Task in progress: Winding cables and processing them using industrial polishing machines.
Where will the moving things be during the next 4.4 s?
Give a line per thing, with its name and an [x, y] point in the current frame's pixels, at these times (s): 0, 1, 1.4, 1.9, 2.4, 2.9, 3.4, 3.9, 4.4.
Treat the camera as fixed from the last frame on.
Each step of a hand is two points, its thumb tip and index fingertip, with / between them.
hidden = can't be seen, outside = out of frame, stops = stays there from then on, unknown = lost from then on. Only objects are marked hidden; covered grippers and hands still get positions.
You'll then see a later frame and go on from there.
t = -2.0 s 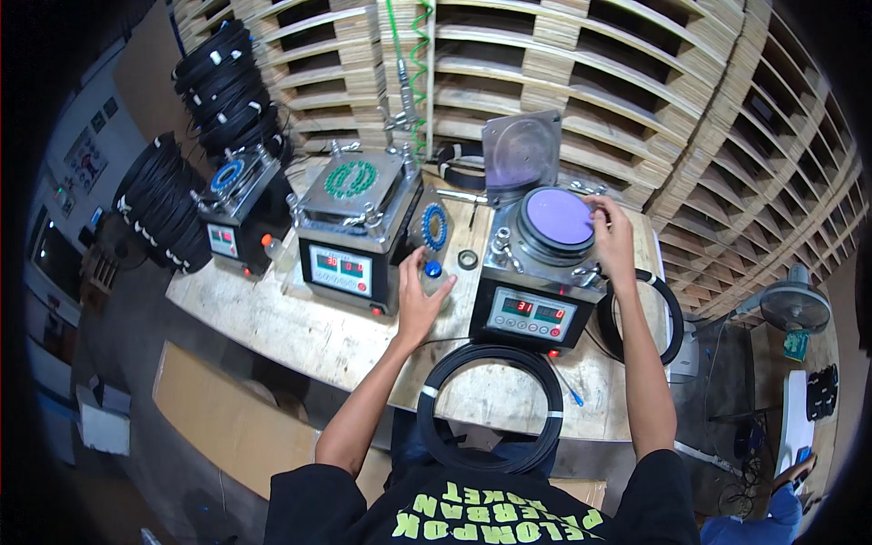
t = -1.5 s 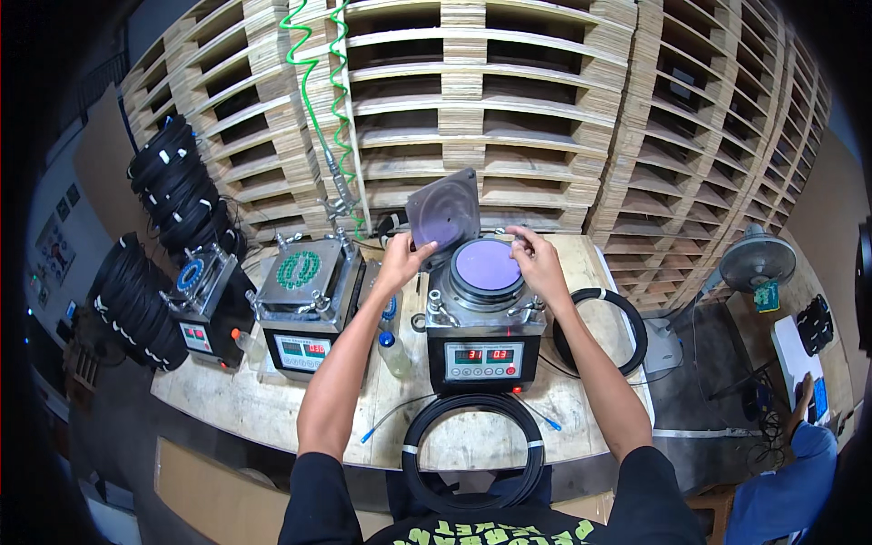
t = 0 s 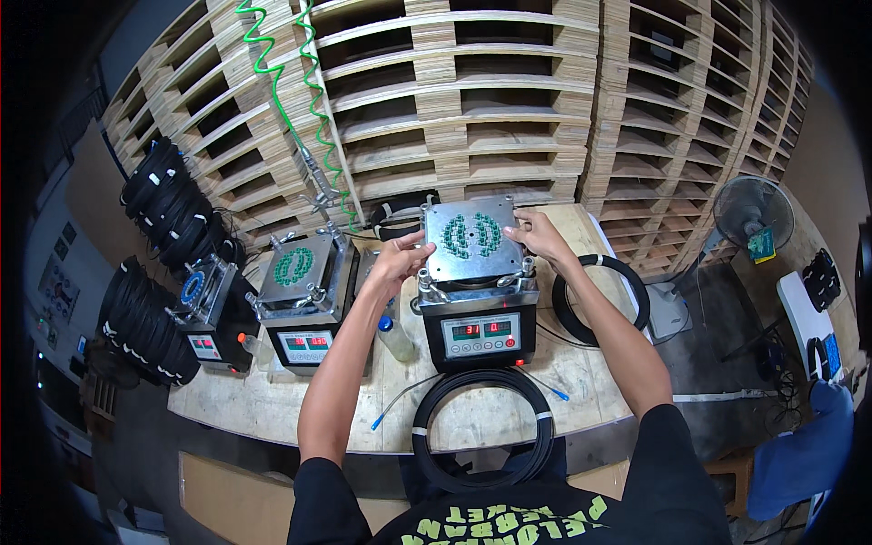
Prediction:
black cable coil with blue connectors: [482, 431] [484, 432] [481, 433] [484, 439] [448, 441] [255, 325] [269, 311] [241, 327] [237, 322]
left hand: [431, 248]/[426, 235] [417, 379]/[419, 368] [418, 397]/[420, 388] [445, 413]/[425, 400] [396, 423]/[380, 413] [233, 306]/[227, 270] [246, 273]/[255, 256] [218, 269]/[230, 265] [235, 234]/[245, 238]
right hand: [500, 230]/[507, 214] [541, 368]/[538, 367] [538, 386]/[528, 374] [531, 386]/[532, 386] [488, 397]/[487, 367] [331, 293]/[333, 262] [348, 289]/[361, 267] [358, 253]/[358, 244] [326, 215]/[329, 209]

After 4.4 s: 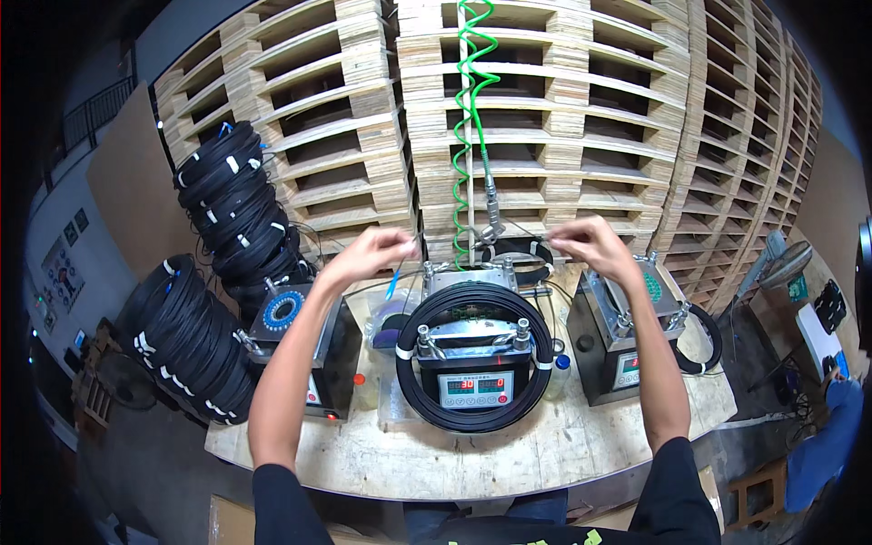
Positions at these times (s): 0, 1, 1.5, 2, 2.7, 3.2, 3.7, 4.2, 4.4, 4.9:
left hand: [412, 249]/[415, 257] [441, 181]/[480, 203] [440, 203]/[444, 206] [462, 208]/[470, 219] [483, 238]/[481, 246] [451, 247]/[451, 251] [455, 256]/[453, 265] [459, 278]/[457, 269] [455, 274]/[454, 267] [459, 281]/[463, 272]
right hand: [551, 248]/[546, 243] [490, 199]/[486, 190] [508, 183]/[502, 170] [499, 188]/[498, 179] [478, 251]/[475, 245] [475, 286]/[479, 282] [477, 291]/[484, 285] stops

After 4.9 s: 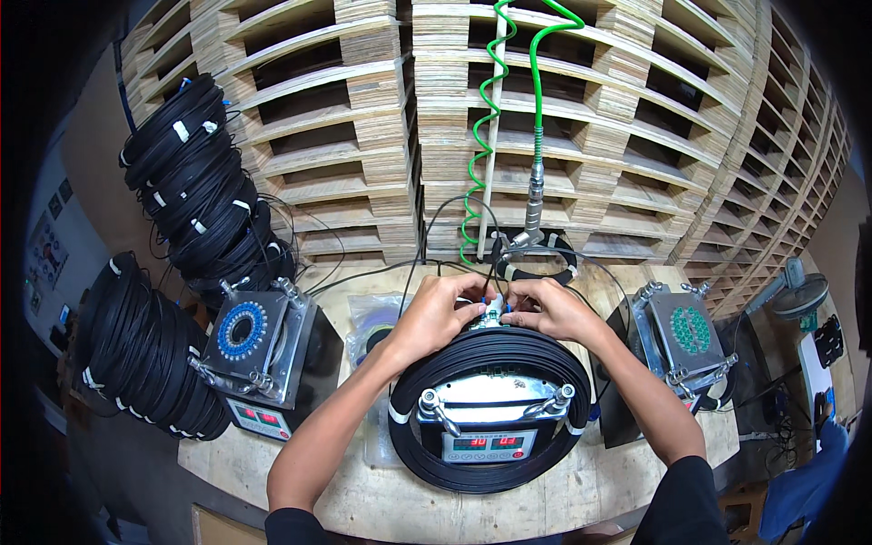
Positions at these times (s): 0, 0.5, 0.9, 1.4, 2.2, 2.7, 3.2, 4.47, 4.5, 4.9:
left hand: [484, 309]/[490, 296] [484, 312]/[481, 302] [482, 316]/[480, 301] [471, 302]/[497, 289] [490, 303]/[494, 281] [487, 299]/[499, 285] [479, 303]/[495, 281] [460, 258]/[471, 251] [464, 254]/[473, 250] [462, 258]/[464, 257]
right hand: [505, 324]/[516, 312] [505, 322]/[515, 312] [508, 317]/[510, 308] [499, 289]/[521, 272] [549, 265]/[545, 252] [548, 260]/[549, 250] [544, 257]/[541, 262] [538, 261]/[545, 258] [537, 266]/[549, 256] [520, 291]/[531, 257]

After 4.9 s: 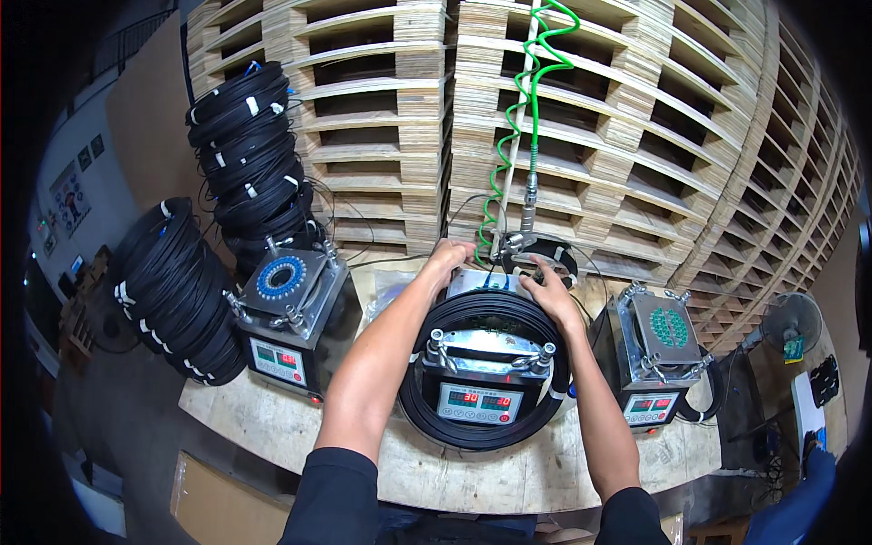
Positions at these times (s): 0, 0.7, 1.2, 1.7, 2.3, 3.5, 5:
left hand: [476, 250]/[477, 251] [444, 244]/[445, 252] [441, 243]/[435, 254] [438, 241]/[441, 257] [448, 244]/[449, 256] [423, 354]/[418, 342] [417, 349]/[413, 353]
right hand: [520, 279]/[533, 255] [529, 279]/[537, 257] [530, 277]/[536, 257] [524, 276]/[530, 251] [533, 279]/[542, 255] [567, 319]/[567, 304] [561, 363]/[567, 361]

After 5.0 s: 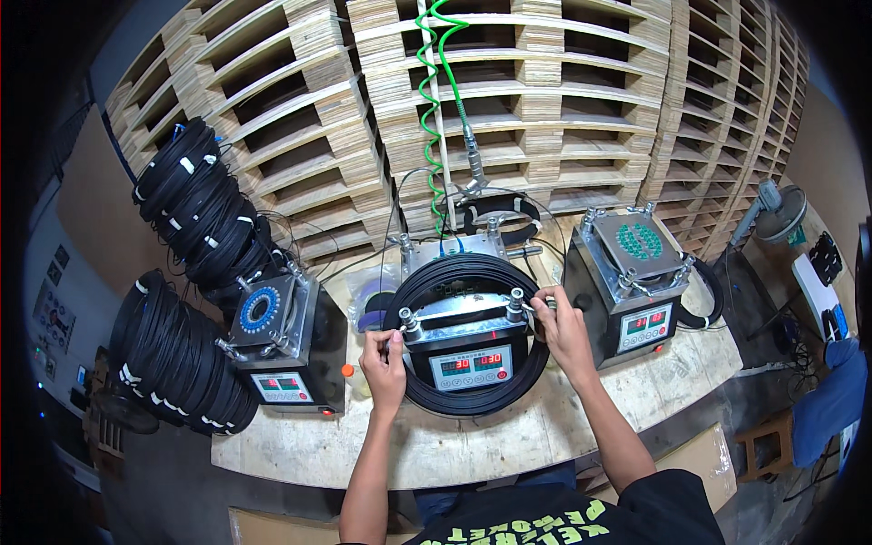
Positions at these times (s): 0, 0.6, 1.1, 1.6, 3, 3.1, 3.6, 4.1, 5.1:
left hand: [396, 334]/[395, 340] [397, 338]/[395, 341] [396, 331]/[394, 334] [398, 332]/[395, 334] [373, 327]/[374, 312] [368, 309]/[371, 296] [446, 225]/[443, 213] [456, 216]/[462, 215] [444, 252]/[436, 237]
right hand: [536, 306]/[542, 303] [531, 319]/[538, 316] [497, 377]/[495, 361] [505, 374]/[497, 360] [553, 323]/[557, 307] [551, 283]/[549, 276] [464, 196]/[453, 190] [470, 194]/[461, 190] [483, 240]/[486, 253]

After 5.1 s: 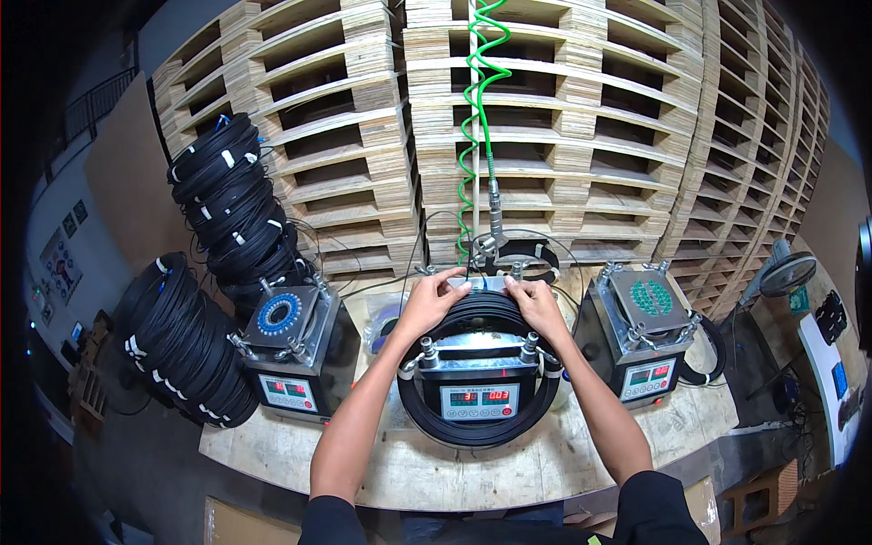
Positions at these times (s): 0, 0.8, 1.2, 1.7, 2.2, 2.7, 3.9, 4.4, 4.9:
left hand: [469, 287]/[463, 272] [429, 319]/[433, 309] [405, 249]/[413, 253] [422, 259]/[424, 275] [388, 291]/[388, 283] [417, 364]/[413, 359] [457, 275]/[437, 258] [440, 287]/[424, 257] [443, 293]/[433, 255]
right hand: [507, 280]/[508, 293] [536, 308]/[528, 302] [539, 261]/[535, 263] [523, 256]/[521, 265] [535, 289]/[540, 278] [546, 352]/[556, 355] [522, 274]/[533, 275] [520, 279]/[528, 259] [522, 277]/[526, 256]

